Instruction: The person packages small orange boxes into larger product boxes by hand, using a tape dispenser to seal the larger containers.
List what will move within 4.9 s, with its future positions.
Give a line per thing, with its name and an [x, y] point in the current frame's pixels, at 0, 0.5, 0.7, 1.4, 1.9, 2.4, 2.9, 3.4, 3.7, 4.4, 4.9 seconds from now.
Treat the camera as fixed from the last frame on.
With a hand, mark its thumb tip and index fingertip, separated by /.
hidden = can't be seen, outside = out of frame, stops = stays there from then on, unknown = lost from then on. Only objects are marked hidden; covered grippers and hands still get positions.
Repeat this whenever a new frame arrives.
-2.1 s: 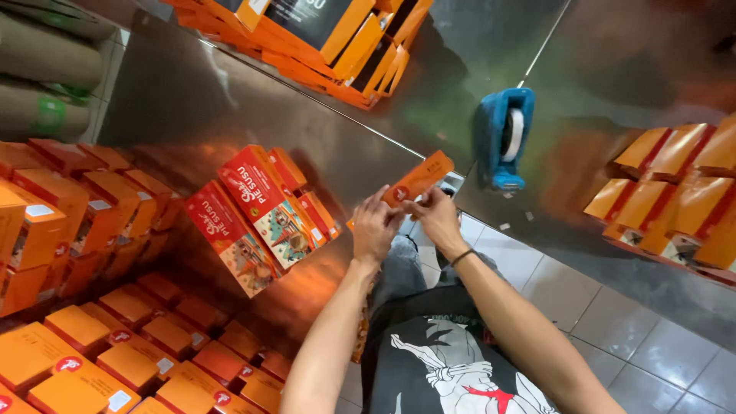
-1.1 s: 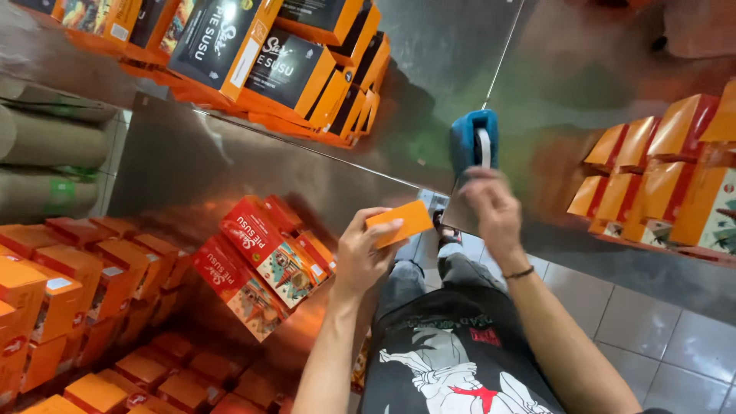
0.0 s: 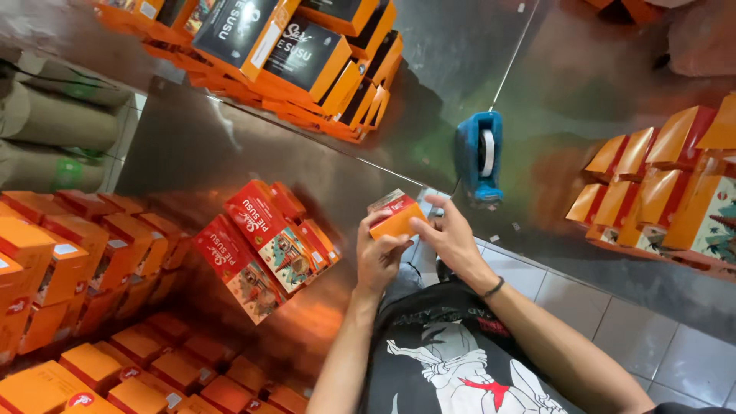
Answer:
red and orange Pie Susu box: [397, 219] [384, 214] [391, 196] [374, 212] [377, 219] [381, 221] [369, 258] [223, 239] [226, 236] [233, 237] [233, 237]
red and orange Pie Susu box: [722, 124] [722, 124] [722, 124] [722, 124] [722, 124] [722, 124] [722, 124] [722, 124] [722, 124] [722, 124] [595, 183]
left hand: [412, 244]/[409, 242] [334, 242]/[313, 229] [351, 242]/[321, 234] [384, 229]/[377, 227] [381, 245]/[382, 242] [391, 250]/[388, 251] [344, 313]/[340, 311] [203, 280]/[195, 275] [198, 273]/[188, 274] [195, 298]/[193, 295] [439, 244]/[441, 216]
right hand: [412, 229]/[426, 205] [424, 207]/[435, 196] [424, 207]/[435, 182] [488, 188]/[487, 196] [448, 235]/[441, 214] [389, 232]/[395, 191] [408, 206]/[395, 216] [280, 209]/[275, 195] [282, 215]/[276, 200] unknown

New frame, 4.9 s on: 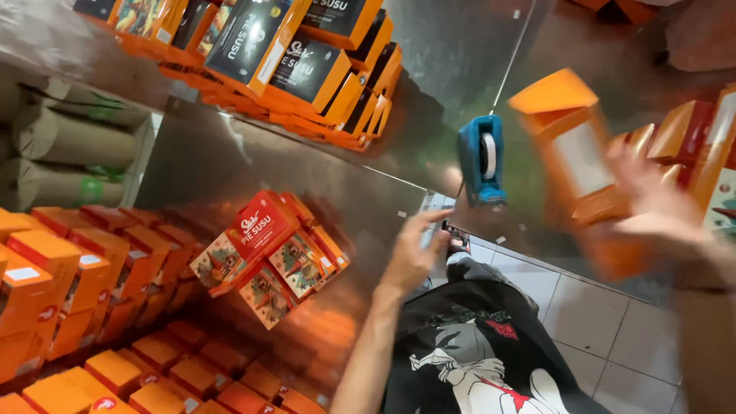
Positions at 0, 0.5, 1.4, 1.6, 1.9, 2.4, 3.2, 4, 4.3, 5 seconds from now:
red and orange Pie Susu box: [581, 170] [398, 214] [394, 204] [395, 203] [395, 205] [400, 221] [389, 216] [391, 222] [389, 224] [385, 214]
left hand: [439, 239]/[441, 213] [396, 236]/[386, 220] [402, 233]/[395, 233] [398, 236]/[391, 235] [394, 235]/[387, 238] [406, 235]/[375, 195] [403, 236]/[399, 225] [405, 237]/[404, 233] [339, 243]/[325, 234] [392, 235]/[388, 232]
right hand: [564, 249]/[584, 208] [494, 196]/[500, 194] [406, 241]/[411, 231] [398, 224]/[417, 222] [385, 219]/[401, 224] [417, 223]/[425, 202] [496, 213]/[503, 215] [418, 226]/[421, 199] [433, 210]/[444, 204] [482, 177]/[488, 186]

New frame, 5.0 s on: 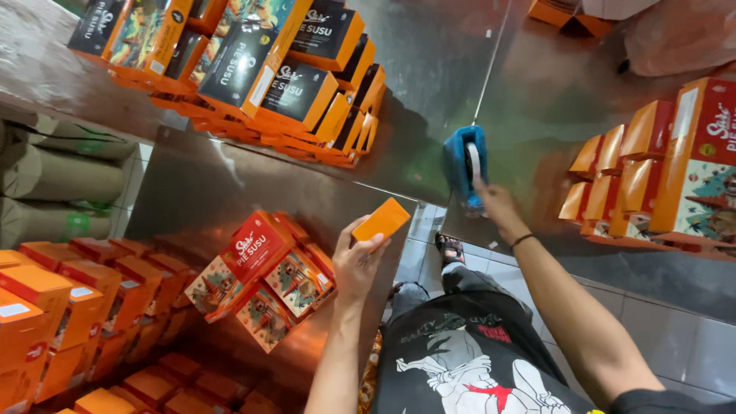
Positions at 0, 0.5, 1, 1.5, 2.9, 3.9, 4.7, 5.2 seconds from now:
red and orange Pie Susu box: [381, 222] [377, 216] [390, 226] [383, 220] [271, 299] stops
red and orange Pie Susu box: [698, 161] [698, 161] [698, 161] hidden [710, 160] [395, 218] [386, 215] [381, 214]
left hand: [388, 245]/[384, 242] [385, 238]/[382, 234] [393, 256]/[392, 257] [377, 263]/[375, 259] [206, 340]/[199, 335] [394, 245]/[389, 236] [388, 249]/[383, 251] [382, 250]/[366, 248]
right hand: [470, 184]/[476, 193] [482, 217]/[485, 220] [394, 250]/[415, 209] [412, 229]/[411, 226] [659, 186]/outside [476, 197]/[477, 201] [398, 239]/[409, 240] [386, 231]/[398, 236]

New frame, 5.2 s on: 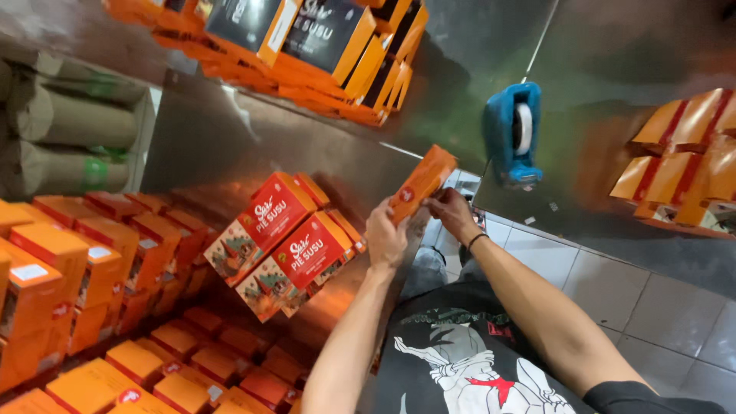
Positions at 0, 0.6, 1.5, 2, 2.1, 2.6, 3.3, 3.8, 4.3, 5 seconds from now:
red and orange Pie Susu box: [419, 187] [422, 200] [411, 203] [406, 194] [394, 190] [448, 192] [407, 197] [421, 210] [425, 204] [229, 288]
left hand: [410, 221]/[393, 219] [434, 225]/[428, 206] [425, 225]/[421, 220] [418, 218]/[410, 215] [398, 212]/[389, 209] [441, 226]/[381, 192] [417, 220]/[410, 216] [421, 244]/[424, 247] [418, 247]/[419, 252] [288, 298]/[215, 301]
right hand: [415, 200]/[428, 206] [529, 164]/[524, 159] [459, 227]/[464, 176] [427, 195]/[440, 169] [425, 194]/[450, 189] [450, 212]/[447, 208] [524, 190]/[521, 195] [430, 235]/[455, 178] [443, 207]/[441, 210] [255, 276]/[253, 291]

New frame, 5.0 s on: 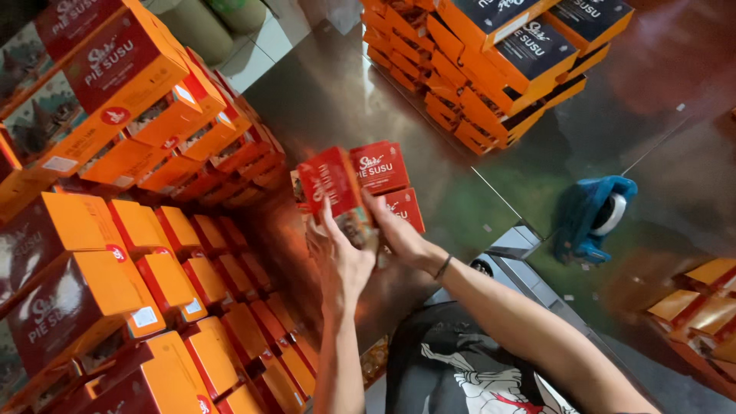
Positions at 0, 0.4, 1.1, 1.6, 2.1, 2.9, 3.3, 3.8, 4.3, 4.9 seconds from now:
red and orange Pie Susu box: [338, 201] [320, 196] [325, 192] [329, 200] [327, 209] stops
red and orange Pie Susu box: outside outside outside outside outside [564, 220] [538, 219] [537, 217] [538, 213] [607, 216]
left hand: [380, 238]/[326, 204] [349, 229]/[314, 195] [350, 230]/[323, 198] [353, 231]/[325, 204] [471, 208]/[463, 193] [509, 239]/[509, 219] [504, 243]/[500, 239] [498, 248]/[490, 247] [495, 243]/[483, 234] [546, 247]/[554, 232]
right hand: [375, 200]/[350, 216] [387, 253]/[365, 209] [379, 257]/[367, 216] [546, 209]/[528, 196] outside [608, 249]/[602, 254] [591, 268]/[587, 275] [504, 241]/[513, 243] [501, 228]/[511, 245] [619, 244]/[619, 245]

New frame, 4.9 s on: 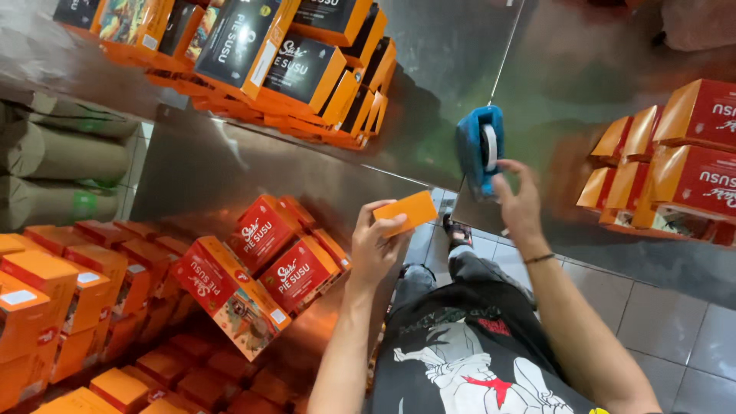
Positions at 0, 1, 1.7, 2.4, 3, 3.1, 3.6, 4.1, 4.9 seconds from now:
red and orange Pie Susu box: [405, 215] [398, 220] [397, 213] [394, 223] [380, 223] [382, 228] [380, 227] [310, 275] [225, 292]
left hand: [416, 236]/[409, 223] [417, 239]/[414, 238] [347, 251]/[343, 241] [410, 238]/[403, 234] [392, 245]/[391, 236] [397, 249]/[397, 242] [396, 248]/[393, 252] [339, 316]/[336, 306] [260, 313]/[204, 309]
right hand: [490, 184]/[495, 182] [423, 222]/[442, 192] [449, 202]/[461, 175] [496, 170]/[493, 177] [496, 209]/[499, 204] [474, 224]/[475, 200] [398, 231]/[409, 195] [348, 248]/[342, 213] [272, 269]/[264, 233]

